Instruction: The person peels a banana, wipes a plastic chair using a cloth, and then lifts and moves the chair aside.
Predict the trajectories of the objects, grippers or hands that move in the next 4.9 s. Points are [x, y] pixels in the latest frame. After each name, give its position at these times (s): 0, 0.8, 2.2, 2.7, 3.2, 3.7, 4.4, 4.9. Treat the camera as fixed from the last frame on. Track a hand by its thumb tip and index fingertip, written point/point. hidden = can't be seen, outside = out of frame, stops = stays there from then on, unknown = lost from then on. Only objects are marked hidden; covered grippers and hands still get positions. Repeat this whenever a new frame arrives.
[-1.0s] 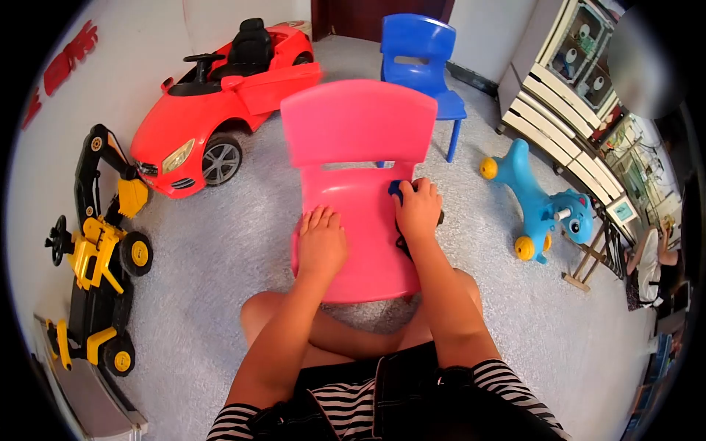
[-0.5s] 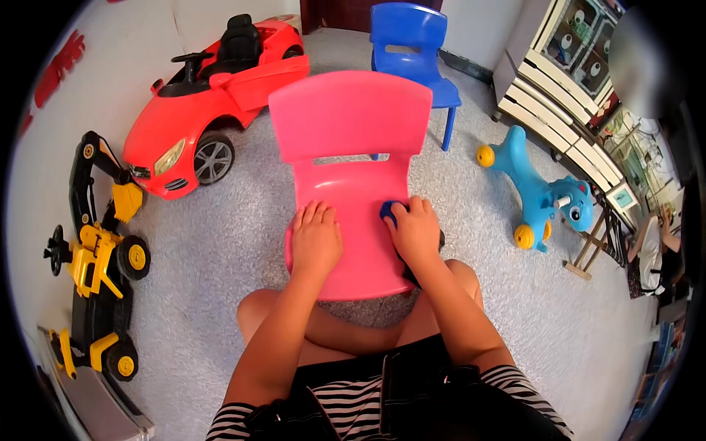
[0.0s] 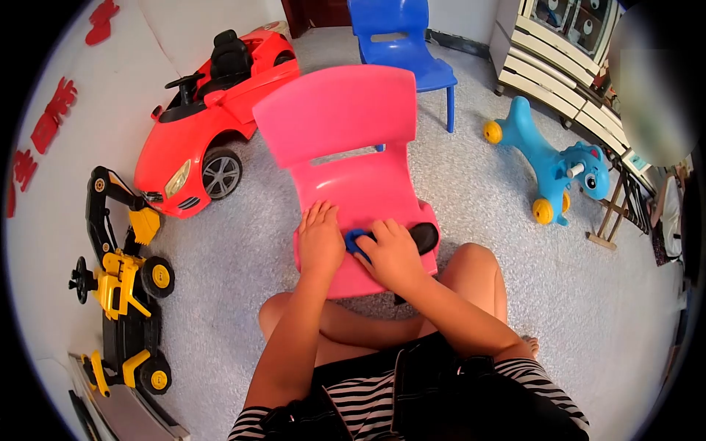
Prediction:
pink plastic chair: [353, 183] [353, 183] [353, 183] [353, 183] [353, 183] [353, 183] [352, 183] [368, 144]
blue and black cloth: [368, 240] [372, 230] [365, 195] [365, 206] [372, 232] [349, 184] [435, 257] [459, 259]
left hand: [335, 221]/[334, 207] [333, 225]/[334, 206] [333, 226]/[333, 209] [333, 224]/[333, 209] [333, 223]/[334, 209] [331, 230]/[323, 199] [311, 220]/[291, 198] [317, 185]/[312, 171]
right hand: [361, 249]/[365, 239] [364, 243]/[364, 230] [357, 205]/[358, 192] [360, 218]/[359, 204] [367, 245]/[366, 230] [346, 188]/[349, 183] [424, 253]/[440, 238] [455, 231]/[458, 220]

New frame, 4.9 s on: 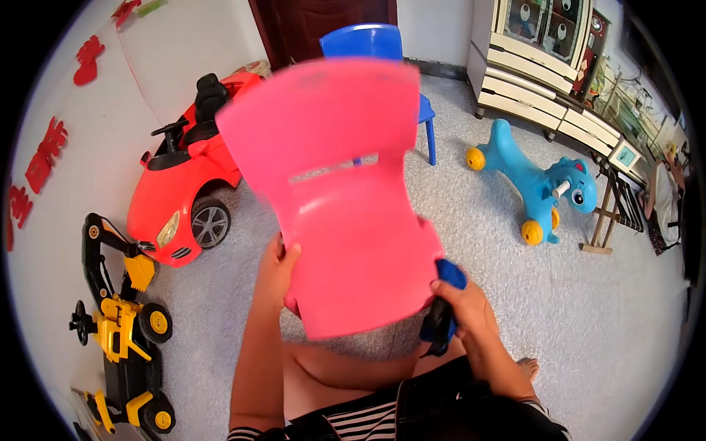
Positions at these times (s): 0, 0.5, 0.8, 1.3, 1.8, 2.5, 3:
pink plastic chair: [342, 201] [385, 52] [371, 62] [370, 58] [384, 56] [427, 51] [480, 50]
blue and black cloth: [443, 303] [477, 85] [441, 101] [439, 113] [430, 117] [458, 88] [541, 269]
blue plastic chair: [377, 51] [377, 51] [377, 51] [370, 36] [396, 58] [426, 67] [478, 63]
left hand: [299, 241]/[294, 226] [349, 57]/[352, 63] [346, 87]/[325, 85] [350, 98]/[341, 102] [339, 105]/[331, 111] [393, 55]/[381, 56] [470, 146]/[462, 151]
right hand: [437, 277]/[440, 264] [468, 53]/[469, 64] [431, 84]/[440, 88] [423, 97]/[429, 107] [418, 102]/[429, 115] [457, 78]/[458, 92] [536, 253]/[531, 276]

